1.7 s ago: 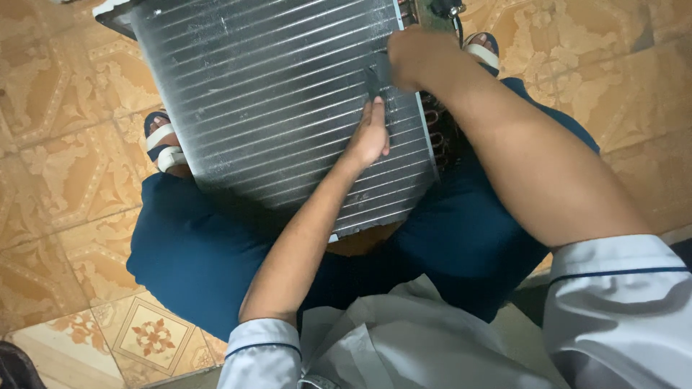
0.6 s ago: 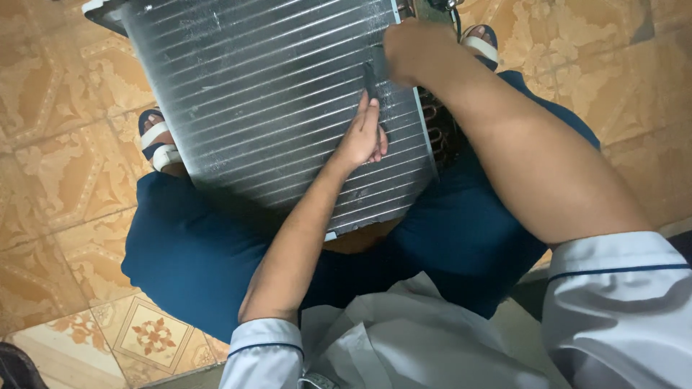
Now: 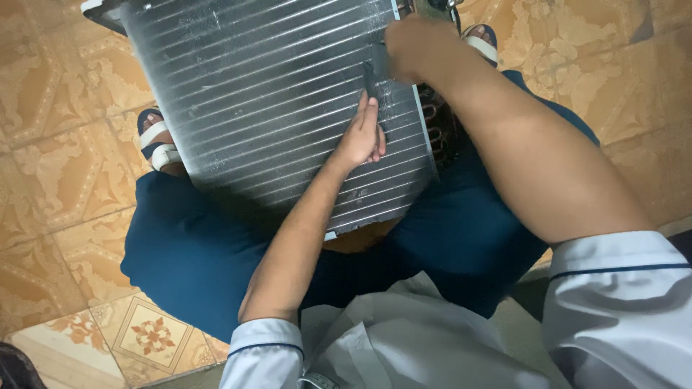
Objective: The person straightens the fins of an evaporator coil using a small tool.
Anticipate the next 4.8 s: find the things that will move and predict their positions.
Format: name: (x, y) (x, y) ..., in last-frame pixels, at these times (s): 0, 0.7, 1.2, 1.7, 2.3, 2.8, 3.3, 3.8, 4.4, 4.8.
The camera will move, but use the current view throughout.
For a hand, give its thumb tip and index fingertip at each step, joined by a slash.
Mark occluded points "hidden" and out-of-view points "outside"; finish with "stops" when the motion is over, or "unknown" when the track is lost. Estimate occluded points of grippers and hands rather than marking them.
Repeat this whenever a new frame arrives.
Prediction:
right hand: (409, 64)/(409, 55) (409, 62)/(411, 51) (409, 59)/(411, 55) (417, 60)/(415, 51) (422, 64)/(415, 54) (423, 61)/(417, 58) (417, 62)/(415, 55) (409, 64)/(409, 59) (397, 80)/(406, 90) (420, 72)/(411, 65)

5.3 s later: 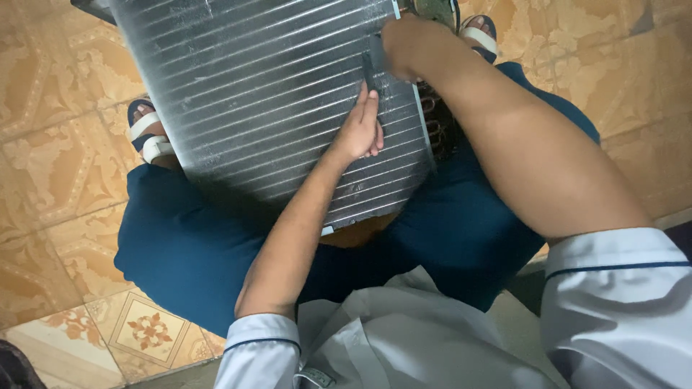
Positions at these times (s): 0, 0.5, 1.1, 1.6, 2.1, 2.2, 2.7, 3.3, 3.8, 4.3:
right hand: (421, 71)/(409, 57) (411, 71)/(405, 67) stops

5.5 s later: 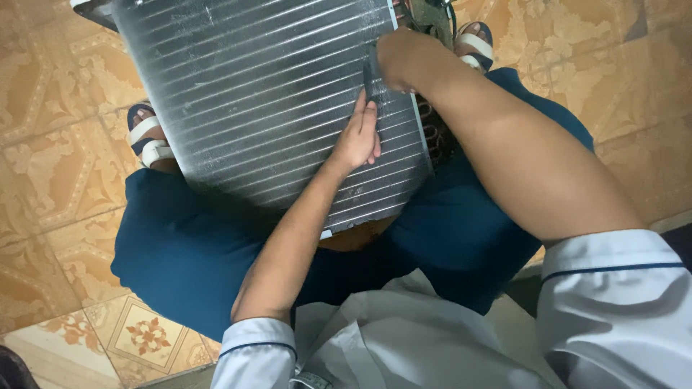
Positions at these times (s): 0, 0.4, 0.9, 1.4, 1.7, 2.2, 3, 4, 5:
right hand: (417, 85)/(407, 78) (413, 79)/(402, 77) (406, 83)/(399, 80) (402, 87)/(400, 90) (414, 83)/(412, 88) (415, 75)/(402, 56) (414, 82)/(408, 77) (419, 81)/(414, 83) (411, 83)/(409, 86)

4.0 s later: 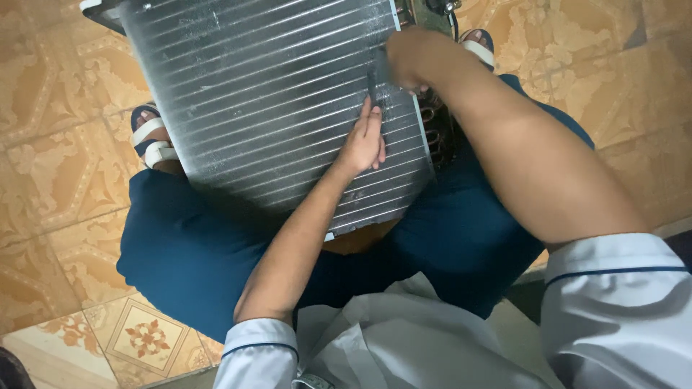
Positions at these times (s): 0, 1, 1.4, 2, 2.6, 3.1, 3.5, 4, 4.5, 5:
left hand: (375, 111)/(369, 95) (377, 111)/(367, 93) (374, 111)/(370, 93) (379, 112)/(369, 95) (384, 113)/(368, 101) (383, 115)/(370, 99) (382, 115)/(368, 101) (373, 114)/(373, 102) (377, 117)/(375, 107) (364, 112)/(357, 103)
right hand: (422, 86)/(417, 88) (414, 88)/(413, 91) (410, 91)/(406, 93) (413, 88)/(412, 97) (402, 91)/(405, 97) (408, 89)/(411, 99) (407, 87)/(410, 99) (423, 83)/(417, 81) (429, 71)/(403, 59) (422, 68)/(402, 52)

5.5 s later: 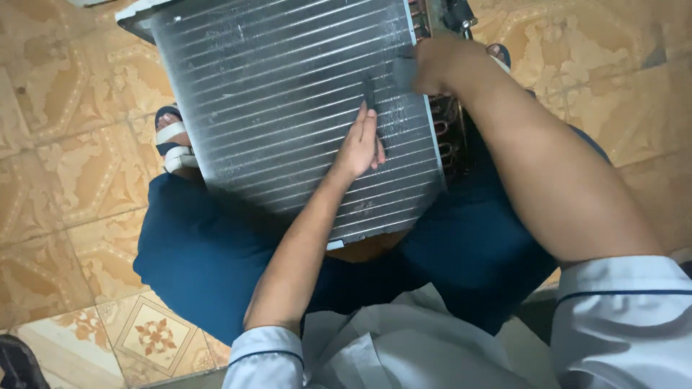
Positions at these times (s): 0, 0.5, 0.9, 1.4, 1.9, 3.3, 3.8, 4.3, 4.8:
narrow dark metal blade: (369, 94) (366, 91) (358, 93) (346, 93) (348, 95) (379, 122) stops
wide gray metal scraper: (407, 75) (413, 77) (407, 89) (394, 104) (398, 104) (394, 114) (404, 108) (399, 99) (394, 101)
left hand: (370, 112)/(365, 95) (367, 114)/(365, 97) (362, 114)/(354, 99) (353, 113)/(343, 97) (354, 114)/(344, 96) (379, 141)/(386, 142) (381, 142)/(384, 138) (378, 135)/(372, 126) (380, 137)/(377, 129)
right hand: (427, 82)/(424, 68) (447, 83)/(442, 80) (446, 88)/(441, 95) (422, 106)/(410, 103) (426, 108)/(415, 102) (425, 107)/(421, 102) (435, 101)/(430, 100) (436, 99)/(429, 98) (428, 100)/(421, 96)

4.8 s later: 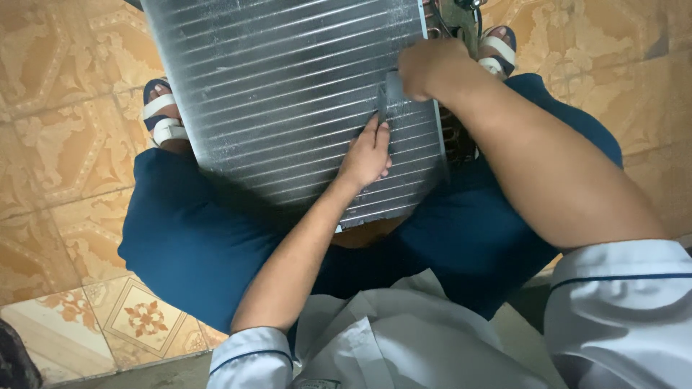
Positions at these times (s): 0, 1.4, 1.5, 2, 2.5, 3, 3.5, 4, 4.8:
right hand: (433, 88)/(425, 84) (416, 96)/(414, 92) (414, 95)/(415, 93) (424, 87)/(419, 77) (425, 90)/(419, 86) (426, 92)/(419, 91) (417, 89)/(416, 89) (428, 84)/(423, 78) (434, 84)/(427, 78)

